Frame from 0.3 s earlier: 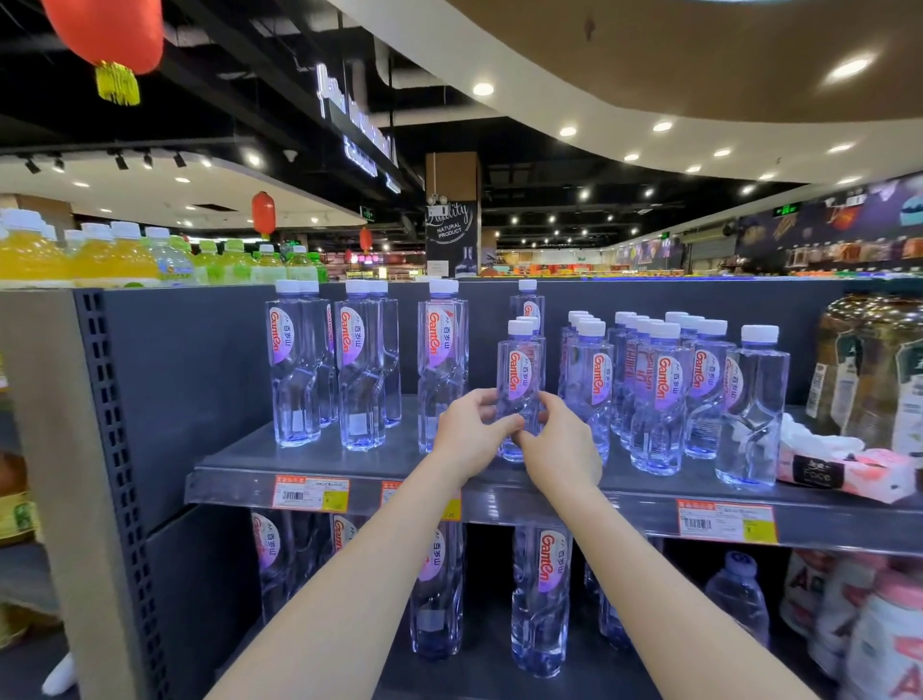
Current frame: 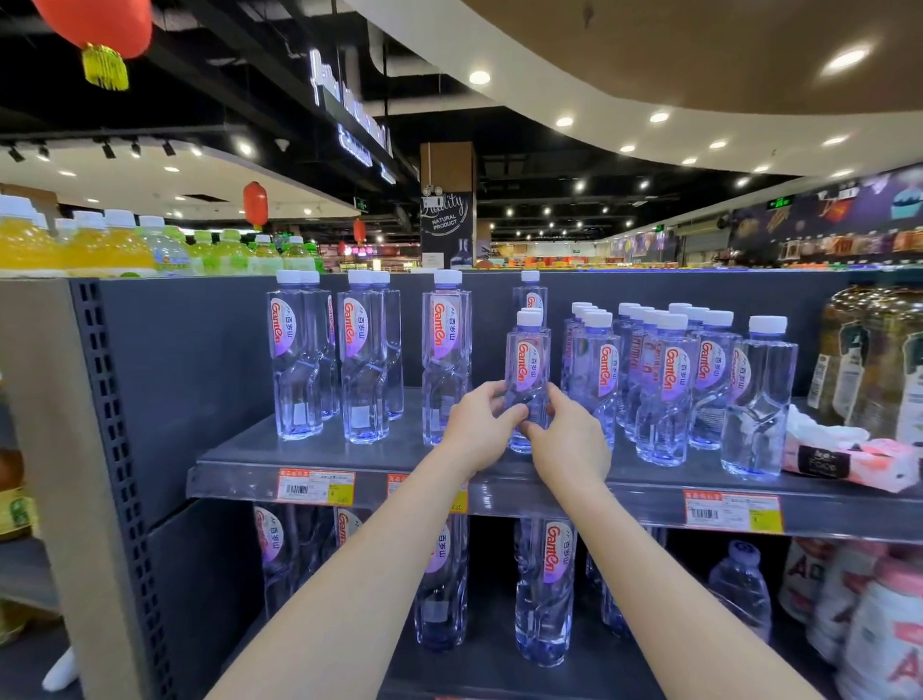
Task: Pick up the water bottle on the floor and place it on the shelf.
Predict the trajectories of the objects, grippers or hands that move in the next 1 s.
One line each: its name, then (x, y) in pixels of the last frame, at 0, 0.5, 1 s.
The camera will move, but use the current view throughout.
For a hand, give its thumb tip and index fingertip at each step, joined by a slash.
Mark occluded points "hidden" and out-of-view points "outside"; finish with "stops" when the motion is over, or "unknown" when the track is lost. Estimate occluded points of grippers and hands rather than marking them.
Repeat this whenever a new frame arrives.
right hand: (530, 414)/(555, 374) (537, 414)/(562, 376) (543, 419)/(552, 397)

